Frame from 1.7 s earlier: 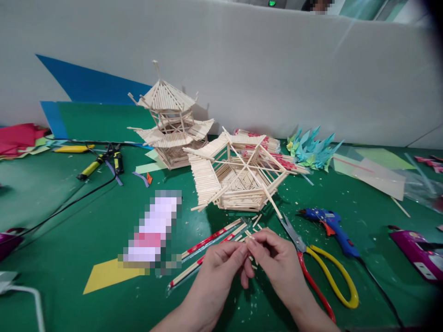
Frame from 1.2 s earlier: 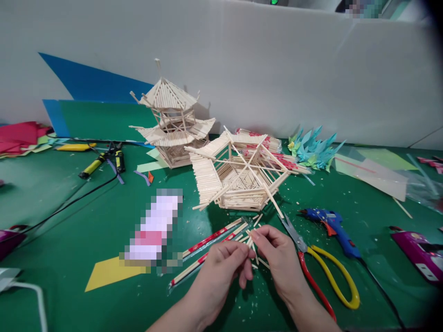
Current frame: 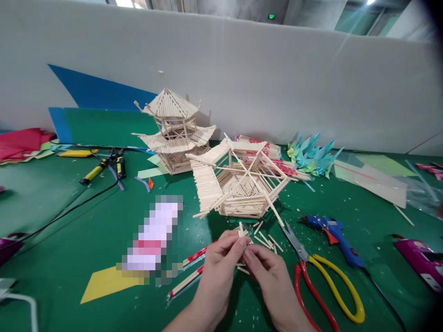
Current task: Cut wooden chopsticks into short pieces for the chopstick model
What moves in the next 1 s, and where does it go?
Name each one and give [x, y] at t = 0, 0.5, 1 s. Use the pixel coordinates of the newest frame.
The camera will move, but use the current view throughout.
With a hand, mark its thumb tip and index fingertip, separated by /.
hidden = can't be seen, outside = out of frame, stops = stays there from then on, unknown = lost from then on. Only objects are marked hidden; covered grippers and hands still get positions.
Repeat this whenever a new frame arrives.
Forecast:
partly cut wooden chopstick: [242, 232] [247, 266] [248, 258]
short wooden stick piece: [245, 235] [249, 254] [250, 249]
left hand: [248, 239]/[255, 248] [255, 254]/[255, 272] [255, 249]/[261, 269]
right hand: [246, 248]/[238, 252] [245, 241]/[253, 257] [247, 238]/[255, 254]

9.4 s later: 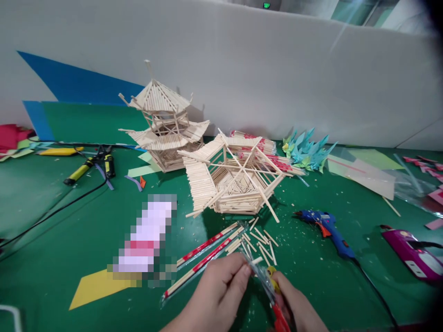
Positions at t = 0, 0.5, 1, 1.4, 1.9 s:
partly cut wooden chopstick: [255, 262] [258, 274] [256, 270] [255, 260] [259, 273]
left hand: [255, 268]/[258, 290] [254, 273]/[254, 300] [256, 274]/[255, 298] [255, 267]/[262, 279] [254, 275]/[254, 297]
right hand: [267, 271]/[268, 297] [265, 283]/[270, 298] [265, 297]/[269, 299] [263, 299]/[265, 287] [265, 301]/[268, 292]

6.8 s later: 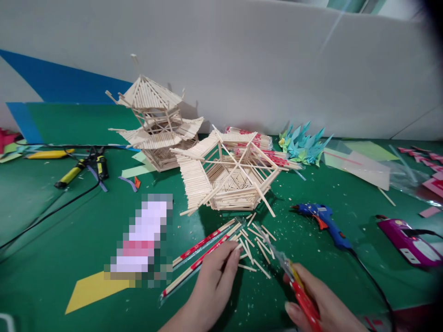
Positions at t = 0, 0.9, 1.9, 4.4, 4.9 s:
red and yellow scissors: [291, 275] [299, 243] [296, 236] stops
red and clear chopstick wrapper: [197, 265] [197, 265] [216, 246] [230, 280] hidden
wooden chopstick: [197, 264] [197, 264] [216, 245] [246, 261] [270, 242]
wooden chopstick: [198, 266] [198, 266] [217, 247] [247, 263] [269, 246]
left hand: [238, 253]/[245, 260] [238, 246]/[246, 237] [210, 260]/[208, 261] unknown
right hand: [285, 299]/[281, 281] [276, 250]/[277, 237] [254, 268]/[250, 275] [271, 226]/[263, 228] [304, 214]/[300, 222]

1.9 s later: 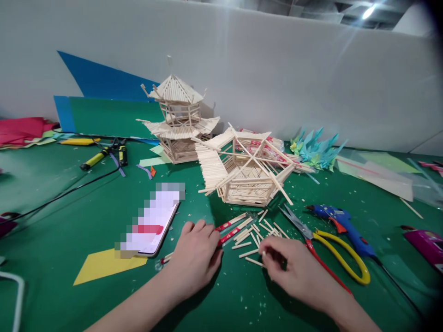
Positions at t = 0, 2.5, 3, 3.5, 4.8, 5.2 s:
red and clear chopstick wrapper: [225, 238] [241, 268] hidden hidden hidden hidden
wooden chopstick: [225, 237] [259, 251] [283, 238] [270, 243] [237, 231] [236, 229]
wooden chopstick: [226, 239] [262, 249] [283, 239] [273, 241] [242, 225] [241, 223]
right hand: [267, 259]/[264, 266] [288, 214]/[278, 217] [322, 208]/[318, 215] [288, 217]/[277, 224] [266, 244]/[260, 243] [263, 251]/[251, 249]

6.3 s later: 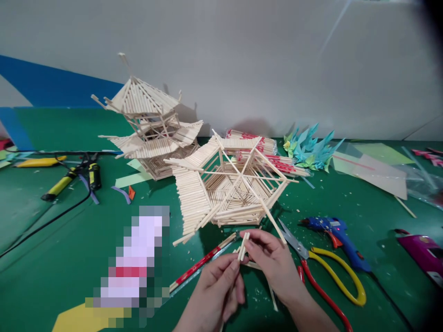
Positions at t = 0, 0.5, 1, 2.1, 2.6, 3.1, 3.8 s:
left hand: [242, 258]/[249, 262] [244, 259]/[247, 270] [247, 258]/[250, 265] [246, 262]/[249, 276] [247, 262]/[253, 271] [247, 261]/[251, 268] [246, 260]/[251, 275]
right hand: [245, 242]/[240, 236] [243, 241]/[240, 240] [243, 242]/[242, 244] [244, 242]/[244, 247] [244, 242]/[246, 250] [244, 240]/[249, 249] [247, 237]/[252, 248]

